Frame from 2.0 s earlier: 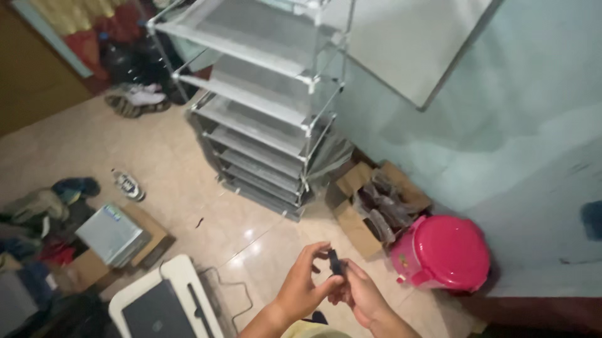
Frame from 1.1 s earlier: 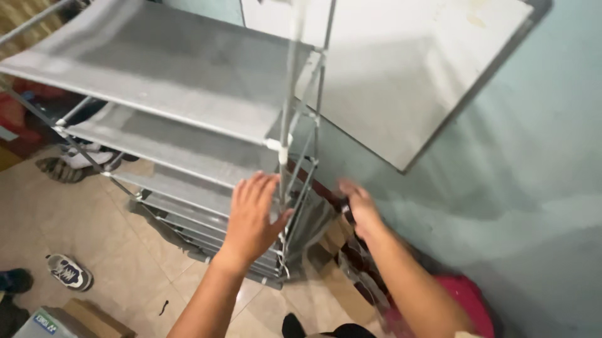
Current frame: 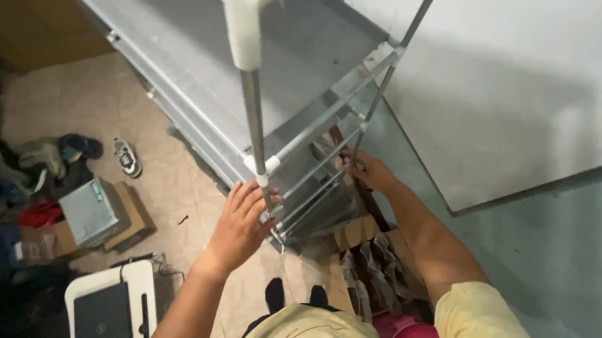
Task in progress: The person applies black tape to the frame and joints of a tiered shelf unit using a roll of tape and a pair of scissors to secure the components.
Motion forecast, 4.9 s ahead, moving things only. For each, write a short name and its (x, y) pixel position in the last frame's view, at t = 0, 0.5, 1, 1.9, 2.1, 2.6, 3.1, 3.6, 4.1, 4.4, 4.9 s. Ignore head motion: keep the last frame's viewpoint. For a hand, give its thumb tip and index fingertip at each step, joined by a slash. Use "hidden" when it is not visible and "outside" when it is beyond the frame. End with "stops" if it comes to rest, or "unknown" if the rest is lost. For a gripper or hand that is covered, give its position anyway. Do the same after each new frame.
roll of black tape: (363, 182) (364, 182) (371, 188) (374, 176) (354, 225) (277, 208) (206, 192) (197, 171) (223, 197) (225, 202) (234, 210)
gray tiered shelf unit: (268, 127) (278, 135) (275, 129) (268, 117) (268, 104) (267, 99) (267, 99) (260, 113) (260, 126) (260, 121) (260, 113)
left hand: (276, 220)/(278, 197) (279, 220)/(282, 196) (280, 229)/(277, 195) (275, 193)/(254, 161) (255, 176)/(258, 150) (139, 155)/(139, 135) (101, 93)/(102, 83) (102, 10)/outside (116, 37)/(112, 15) (118, 35)/(114, 19) (98, 15)/(105, 13)
right hand: (350, 171)/(347, 154) (354, 168)/(354, 157) (358, 164)/(363, 138) (371, 140)/(386, 114) (346, 189)/(350, 162) (266, 180)/(283, 163) (211, 166)/(220, 146) (216, 153)/(227, 137) (248, 174)/(280, 176) (254, 179)/(280, 173) (260, 185)/(280, 182)

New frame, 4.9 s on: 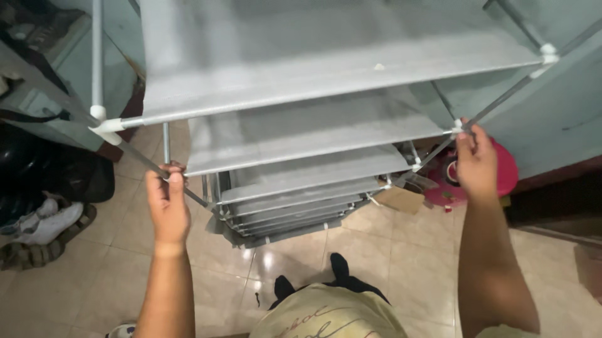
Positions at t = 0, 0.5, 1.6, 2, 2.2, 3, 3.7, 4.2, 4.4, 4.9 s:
roll of black tape: (453, 172) (462, 167) (454, 170) (451, 164) (452, 168) (324, 252) (235, 234) (170, 237) (152, 233) (158, 237)
gray tiered shelf unit: (310, 131) (308, 128) (292, 125) (304, 129) (308, 132) (325, 110) (325, 110) (301, 136) (297, 141) (292, 154)
left hand: (182, 173)/(176, 169) (249, 173)/(239, 170) (360, 161)/(364, 136) (180, 173)/(150, 152) (175, 179)/(149, 153) (192, 216)/(196, 209) (195, 163)/(197, 158) (177, 121)/(183, 101) (176, 120)/(179, 108) (166, 112)/(172, 107)
right hand: (460, 136)/(462, 123) (479, 129)/(493, 121) (454, 138)/(457, 118) (451, 129)/(456, 122) (450, 135)/(455, 121) (305, 231)/(299, 225) (219, 211)/(225, 191) (178, 207)/(185, 201) (164, 205)/(172, 199) (177, 214)/(181, 206)

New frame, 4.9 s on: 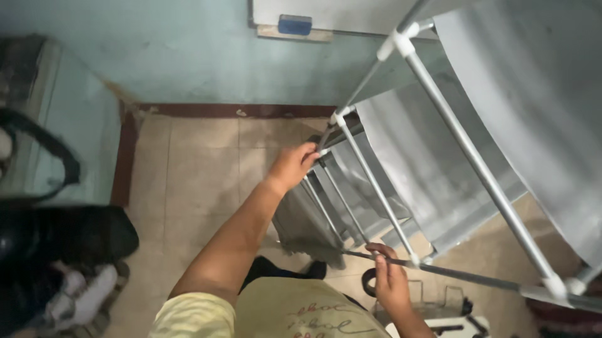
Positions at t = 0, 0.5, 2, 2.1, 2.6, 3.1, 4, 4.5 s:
roll of black tape: (373, 283) (363, 269) (343, 265) (343, 267) (359, 253) (352, 258) (403, 273) (345, 273)
gray tiered shelf unit: (437, 169) (427, 179) (405, 176) (406, 173) (396, 159) (393, 156) (405, 165) (373, 156)
left hand: (318, 155)/(315, 148) (316, 154)/(313, 148) (316, 114)/(335, 106) (316, 111)/(336, 99) (314, 95)/(333, 84) (311, 89)/(329, 68) (343, 100)/(357, 52) (302, 149)/(307, 140)
right hand: (380, 256)/(372, 247) (388, 251)/(390, 240) (370, 244)/(369, 241) (368, 244)/(370, 238) (393, 252)/(401, 235) (393, 253)/(405, 239) (444, 265)/(433, 262) (352, 249)/(360, 246)

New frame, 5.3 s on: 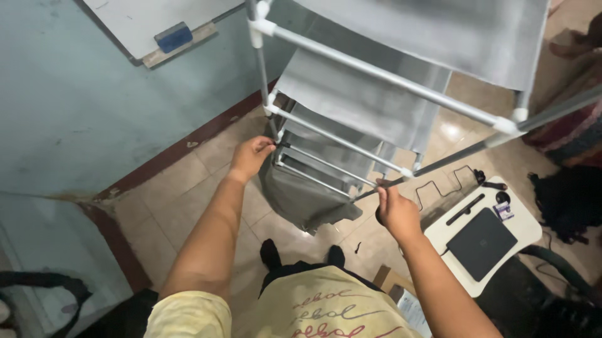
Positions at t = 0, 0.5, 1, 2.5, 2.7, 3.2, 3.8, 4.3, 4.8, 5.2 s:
roll of black tape: (380, 215) (370, 214) (362, 207) (359, 219) (360, 217) (419, 213) (421, 220) (424, 225) (502, 165) (523, 90)
gray tiered shelf unit: (357, 103) (380, 101) (378, 103) (349, 110) (344, 101) (319, 88) (324, 92) (316, 107) stops
left hand: (273, 148)/(271, 142) (271, 141)/(273, 130) (272, 139)/(267, 124) (277, 141)/(267, 114) (272, 131)/(273, 117) (280, 116)/(259, 90) (373, 165)/(365, 146) (433, 236)/(439, 220) (496, 165)/(499, 149) (527, 87)/(525, 77)
right hand: (378, 191)/(380, 182) (378, 187)/(380, 178) (372, 182)/(387, 174) (365, 192)/(376, 188) (363, 192)/(373, 191) (406, 197)/(422, 167) (414, 186)/(419, 167) (436, 195)/(416, 193) (497, 159)/(489, 147) (520, 83)/(508, 91)

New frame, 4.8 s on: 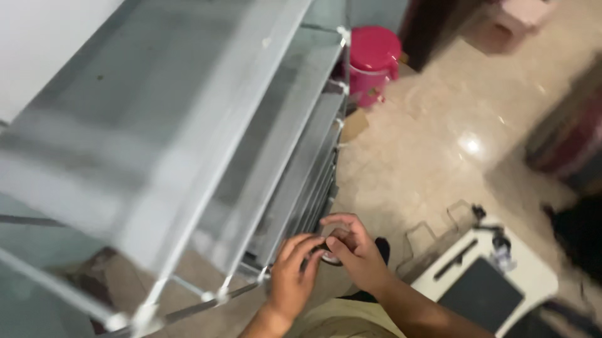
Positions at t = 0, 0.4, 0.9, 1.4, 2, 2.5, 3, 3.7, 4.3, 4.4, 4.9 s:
roll of black tape: (331, 252) (370, 153) (334, 80) (332, 9) (417, 7) (445, 2) outside outside stops
left hand: (320, 253)/(319, 235) (366, 153)/(361, 141) (345, 91)/(328, 70) (344, 16)/(333, 6) outside (452, 12)/outside outside outside outside outside outside
right hand: (331, 241)/(327, 225) (374, 143)/(365, 152) (340, 86)/(334, 92) (346, 26)/(333, 17) (417, 24)/(413, 16) outside/(433, 13) outside outside outside (410, 0)/outside outside

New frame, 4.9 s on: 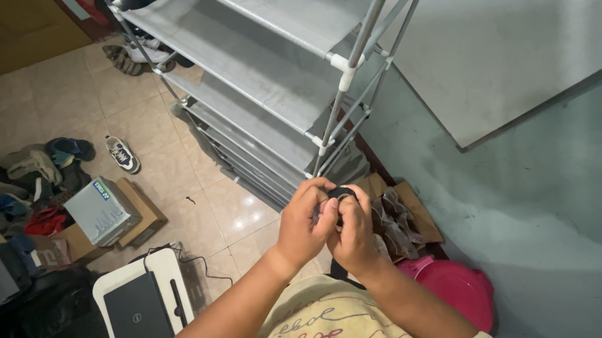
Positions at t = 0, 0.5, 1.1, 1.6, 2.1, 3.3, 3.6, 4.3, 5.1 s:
roll of black tape: (341, 201) (339, 199) (344, 199) (345, 201) (365, 200) (356, 201) (353, 190) (348, 198) (340, 202)
left hand: (335, 204)/(325, 206) (334, 203)/(327, 187) (337, 203)/(328, 200) (338, 203)/(331, 188) (340, 204)/(331, 178) (348, 205)/(355, 178) (343, 199)/(343, 181) (328, 199)/(330, 190) (323, 215)/(322, 202)
right hand: (323, 213)/(333, 206) (322, 211)/(331, 204) (328, 209)/(335, 202) (326, 211)/(337, 203) (348, 209)/(360, 202) (340, 221)/(350, 206) (336, 208)/(350, 194) (333, 219)/(349, 203) (328, 221)/(341, 206)

